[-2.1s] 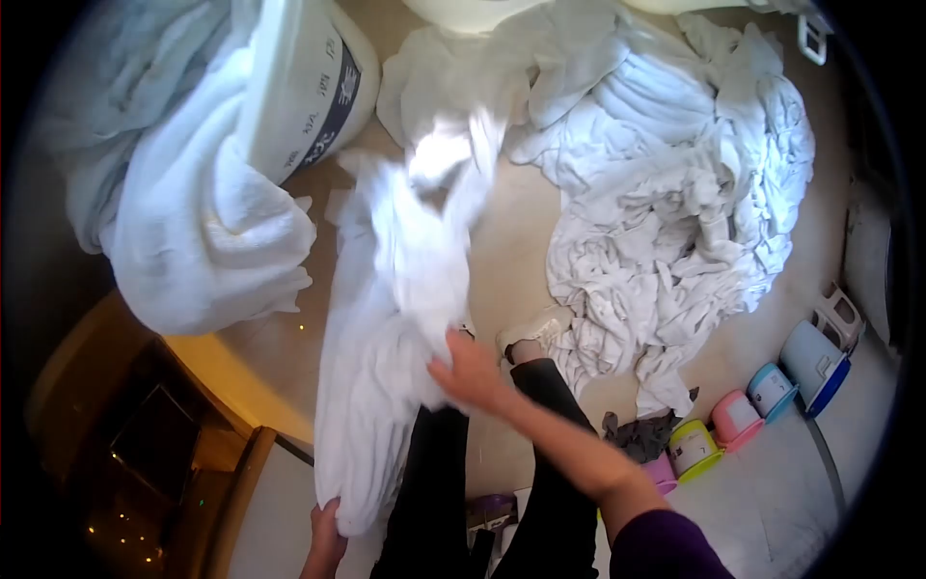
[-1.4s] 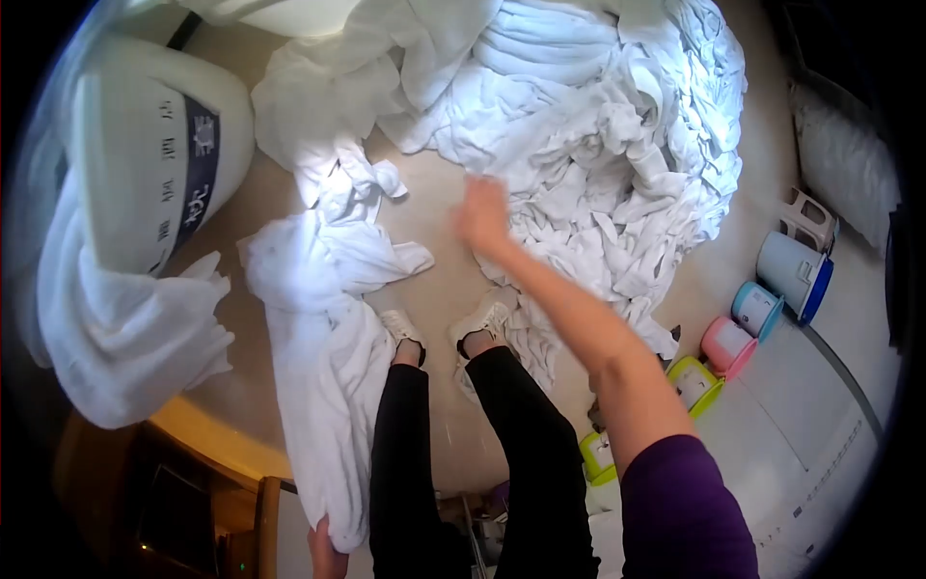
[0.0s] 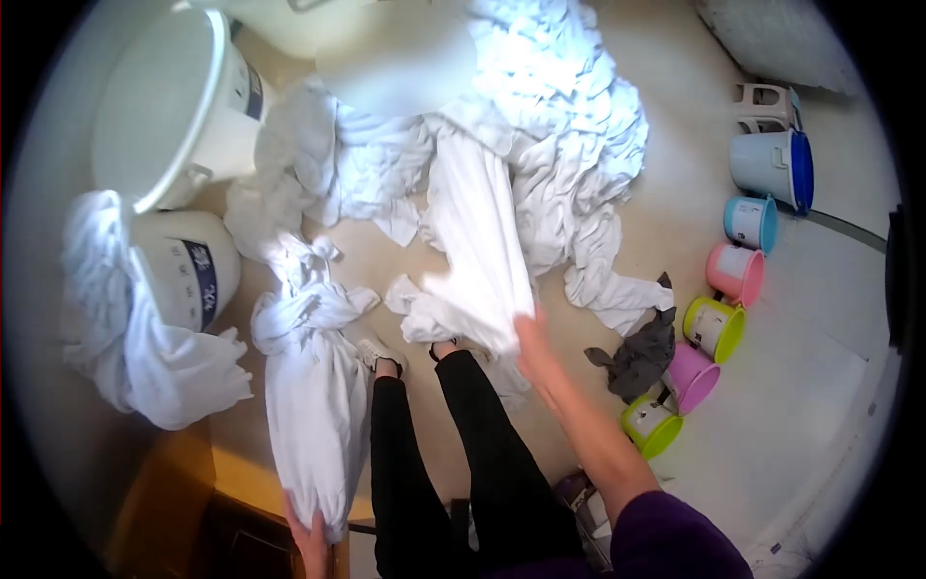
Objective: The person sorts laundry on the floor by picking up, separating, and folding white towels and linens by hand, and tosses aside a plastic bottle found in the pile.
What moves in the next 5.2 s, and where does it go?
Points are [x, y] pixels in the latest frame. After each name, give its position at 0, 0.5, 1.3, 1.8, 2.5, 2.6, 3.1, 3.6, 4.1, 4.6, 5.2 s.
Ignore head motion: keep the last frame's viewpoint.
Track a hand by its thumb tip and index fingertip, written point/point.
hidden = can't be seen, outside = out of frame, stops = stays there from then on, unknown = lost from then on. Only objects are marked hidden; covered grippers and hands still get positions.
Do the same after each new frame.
white towel bundle: [315, 405] [308, 528] [125, 437] hidden [150, 350] stops
white bath towel: [477, 246] [781, 470] hidden hidden hidden hidden hidden hidden hidden hidden hidden
large white bath towel: hidden hidden hidden hidden [559, 207] [559, 207] [558, 305] [598, 362] [650, 397] [597, 310] [290, 305]
small white towel: hidden hidden hidden hidden hidden hidden [504, 300] [472, 355] [542, 377] [536, 345] [528, 309]
right hand: [517, 321]/[516, 300] [834, 450]/[828, 426] unknown

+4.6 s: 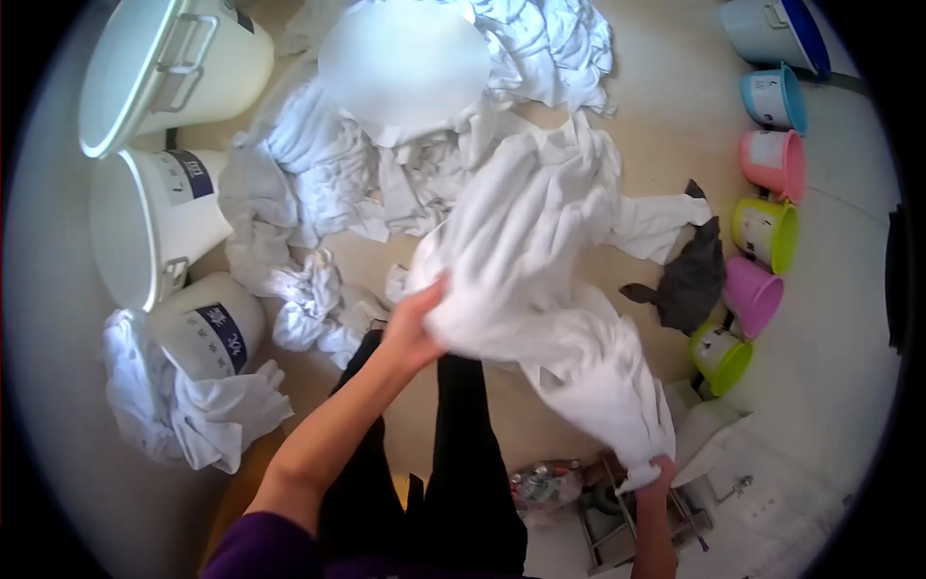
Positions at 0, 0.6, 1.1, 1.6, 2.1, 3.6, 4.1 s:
large white bath towel: [528, 282] [257, 355] [334, 324] [344, 312] [344, 304] [312, 415] [315, 416]
small white towel: [494, 325] [484, 285] hidden hidden hidden hidden hidden
white hand towel: hidden [426, 118] [494, 191] [452, 217] stops
left hand: [440, 279]/[464, 272] [281, 414]/[299, 405] [340, 363]/[357, 353] [352, 345]/[366, 344] [349, 334]/[359, 334] [280, 401]/[303, 394] [285, 424]/[299, 417]
right hand: [657, 461]/[652, 436] [438, 181]/[426, 162] [543, 288]/[544, 273] [426, 164]/[407, 138] [474, 298]/[477, 291] [411, 381]/[406, 376] [363, 202]/[367, 199]

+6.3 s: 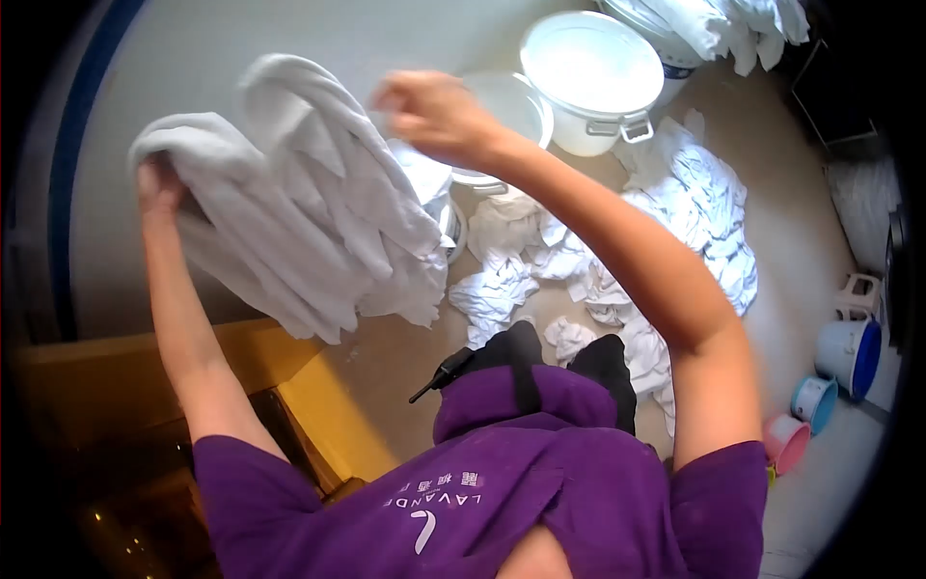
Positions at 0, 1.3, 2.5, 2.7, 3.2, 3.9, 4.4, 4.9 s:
large white bath towel: [275, 224] [378, 213] stops
thick white towel bundle: hidden [642, 241] [604, 290] [588, 296] [593, 262] [613, 257] [598, 271] [636, 282]
left hand: [155, 142]/[166, 129] [317, 166]/[308, 155] [585, 302]/[586, 306] [591, 280]/[580, 295] [591, 280]/[582, 262] [604, 268]/[599, 248] [592, 283]/[589, 300] [616, 335]/[613, 343]
right hand: [410, 117]/[383, 107] [649, 268]/[663, 279] [612, 329]/[599, 328] [634, 245]/[641, 238] [632, 274]/[633, 274] [675, 211]/[673, 208] [574, 358]/[565, 361] [666, 242]/[665, 240]

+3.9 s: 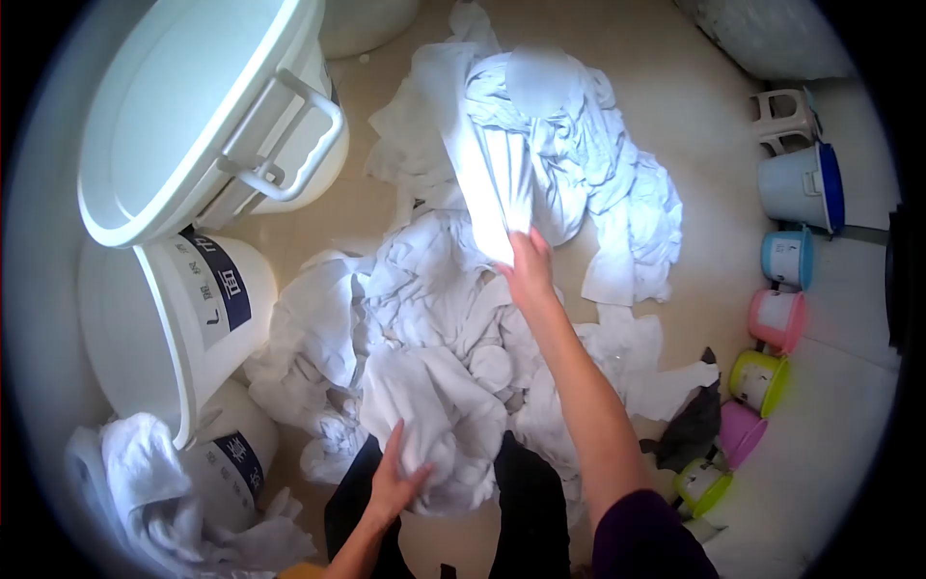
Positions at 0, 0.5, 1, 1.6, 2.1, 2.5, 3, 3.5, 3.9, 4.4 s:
thick white towel bundle: [434, 420] [422, 447] [515, 438] [405, 488] [389, 461] [407, 466] outside outside hidden hidden
white terry towel: hidden hidden hidden hidden [501, 161] [597, 354] hidden hidden hidden hidden
left hand: [430, 464]/[400, 424] [430, 475]/[445, 476] outside [356, 566]/[360, 560] [368, 552]/[368, 539] [400, 554]/[409, 530] unknown
right hand: [512, 232]/[505, 225] outside [521, 264]/[519, 256] [459, 293]/[463, 293] [502, 213]/[503, 202] [624, 535]/[631, 527] unknown

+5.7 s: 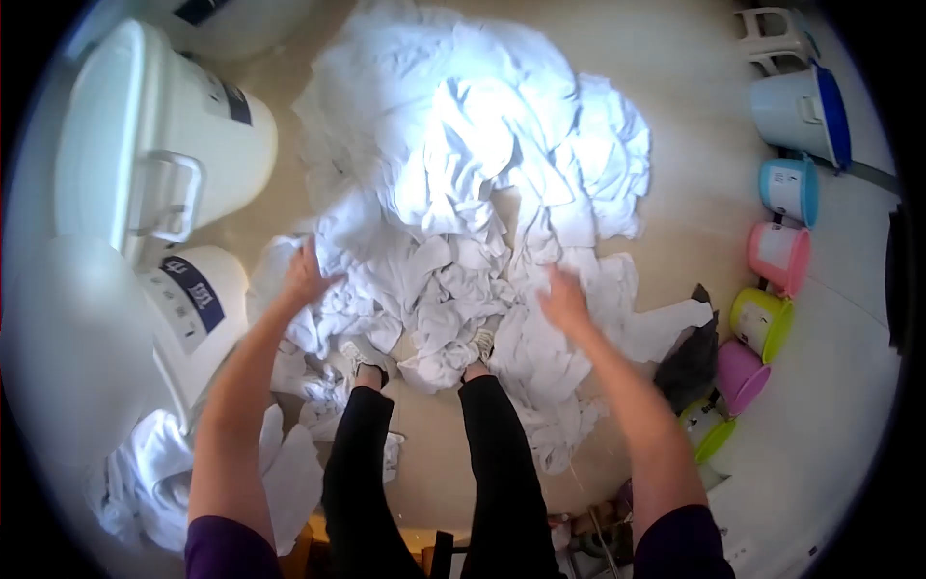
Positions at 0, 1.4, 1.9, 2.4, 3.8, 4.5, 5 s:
white bath mat towel: [289, 282] [278, 343] [211, 482] [211, 482] [211, 482] [211, 482] hidden
long white towel: [557, 159] [524, 131] [489, 310] [536, 361] [162, 461] stops
long white bath towel: [405, 94] [405, 94] [405, 94] [405, 94] [415, 337] hidden hidden
left hand: [341, 276]/[309, 233] [219, 328]/[228, 300] [456, 279]/[459, 305] [501, 426]/[493, 410] [488, 465]/[486, 432] unknown
right hand: [539, 292]/[548, 266] [528, 140]/[535, 142] outside/[437, 571] outside outside [479, 436]/[471, 432] [466, 435]/[455, 432]

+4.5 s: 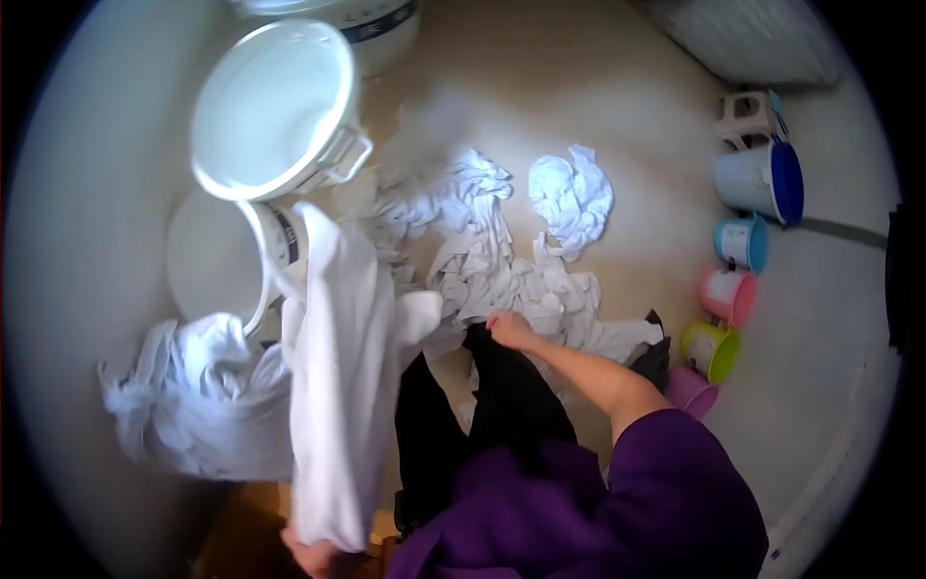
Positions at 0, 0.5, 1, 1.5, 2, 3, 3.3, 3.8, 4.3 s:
long white bath towel: [344, 376] [191, 573] [196, 402] [203, 377] stops
crumpled white linen: [570, 198] [570, 198] [570, 198] [570, 198] [562, 213] [536, 218] [536, 218] [536, 218] hidden
crumpled white towel: hidden hidden [335, 220] [335, 220] [440, 191] [460, 174] stops
white hemmed towel: hidden hidden hidden [512, 318] [512, 318] [512, 318] [494, 340] [419, 396] [513, 443]
right hand: [494, 326]/[490, 325] [499, 295]/[492, 297] [517, 341]/[511, 339] [517, 329]/[523, 319] [532, 228]/[535, 222] [550, 308]/[581, 311] [482, 353]/[490, 348] [436, 455]/[450, 434] [495, 510]/[515, 496]

